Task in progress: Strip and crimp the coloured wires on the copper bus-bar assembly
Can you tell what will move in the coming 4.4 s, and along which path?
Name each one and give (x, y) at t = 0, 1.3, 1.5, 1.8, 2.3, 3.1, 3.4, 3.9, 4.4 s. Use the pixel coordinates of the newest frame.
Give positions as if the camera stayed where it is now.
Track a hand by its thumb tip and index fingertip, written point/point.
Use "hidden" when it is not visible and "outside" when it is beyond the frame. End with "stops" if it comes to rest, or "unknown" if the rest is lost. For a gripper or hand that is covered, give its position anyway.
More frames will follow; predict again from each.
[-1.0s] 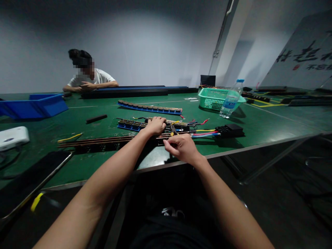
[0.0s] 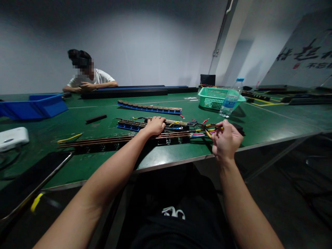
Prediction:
yellow-and-black pliers: (212, 131) (221, 146) (220, 147) (213, 144) (209, 143) (205, 144) (209, 147) (205, 141) (194, 141)
right hand: (226, 117)/(219, 128) (244, 142)/(239, 148) (242, 143)/(238, 147) (233, 144)/(228, 146) (220, 146)/(215, 145) (213, 152)/(203, 143) (219, 145)/(206, 139) (204, 141)/(201, 146) (181, 148)/(188, 148)

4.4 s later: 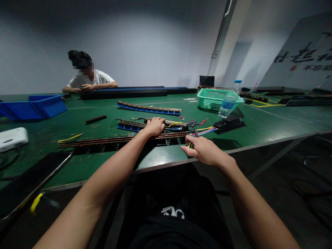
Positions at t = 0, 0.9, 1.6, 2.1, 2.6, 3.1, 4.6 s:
yellow-and-black pliers: (193, 141) (209, 143) (205, 143) (206, 144) (204, 145) (206, 147) (177, 137)
right hand: (180, 148)/(187, 148) (219, 122)/(212, 136) (219, 130)/(207, 136) (218, 132)/(208, 137) (203, 142)/(199, 142) (218, 138)/(215, 143) (185, 132)/(179, 129)

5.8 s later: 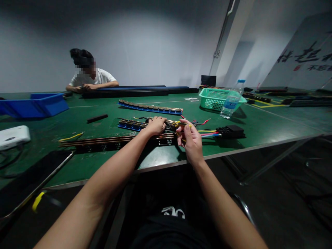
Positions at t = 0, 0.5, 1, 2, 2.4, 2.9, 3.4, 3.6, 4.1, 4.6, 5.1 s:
yellow-and-black pliers: (178, 130) (170, 133) (170, 134) (210, 133) (201, 130) (207, 133) (209, 139) (215, 145) (214, 143) (205, 144) (200, 142)
right hand: (186, 124)/(180, 120) (163, 142)/(161, 138) (161, 149)/(159, 143) (223, 128)/(217, 122) (198, 129)/(195, 125) (216, 125)/(210, 123) (218, 138)/(213, 130) (240, 152)/(225, 137) (223, 152)/(222, 135) (201, 151)/(199, 139) (197, 153)/(191, 145)

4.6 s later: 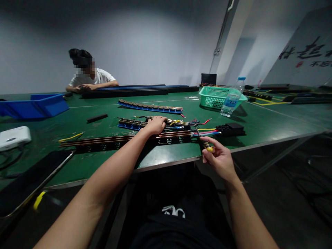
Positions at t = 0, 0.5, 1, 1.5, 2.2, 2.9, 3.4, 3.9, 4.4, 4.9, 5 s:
yellow-and-black pliers: (204, 143) (200, 141) (200, 145) (205, 142) (203, 147) (182, 137) (171, 138) (199, 130) (207, 131) (202, 128) (207, 131)
right hand: (200, 149)/(199, 138) (196, 152)/(191, 144) (191, 152)/(193, 145) (215, 137)/(210, 139) (199, 153)/(199, 143) (191, 136)/(186, 129) (163, 151)/(161, 147) (209, 132)/(206, 124) (219, 124)/(212, 122) (205, 125)/(202, 128) (218, 122)/(211, 125)

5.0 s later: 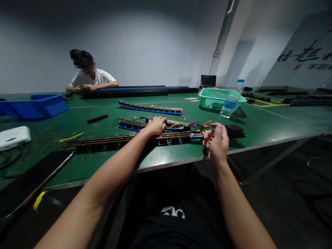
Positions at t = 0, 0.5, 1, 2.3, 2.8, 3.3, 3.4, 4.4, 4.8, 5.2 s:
yellow-and-black pliers: (207, 132) (220, 141) (219, 146) (200, 148) (209, 147) (205, 150) (205, 151) (181, 139) (182, 135) (176, 139)
right hand: (218, 124)/(210, 126) (242, 143)/(232, 134) (245, 151)/(235, 142) (191, 159)/(192, 156) (205, 142)/(206, 153) (202, 148)/(198, 147) (200, 151)/(197, 149) (181, 140)/(176, 139) (181, 128)/(179, 128) (170, 141)/(168, 141)

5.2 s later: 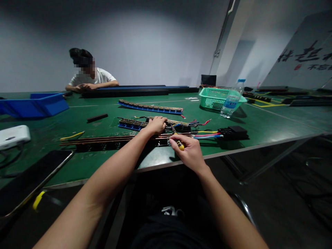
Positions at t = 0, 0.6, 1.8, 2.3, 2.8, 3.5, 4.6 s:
yellow-and-black pliers: (177, 138) (192, 130) (195, 130) (209, 131) (198, 132) (222, 144) (200, 144)
right hand: (170, 140)/(169, 141) (196, 122)/(190, 121) (204, 128)/(197, 125) (218, 124)/(211, 123) (191, 135)/(191, 136) (249, 149)/(235, 139) (199, 156)/(190, 149)

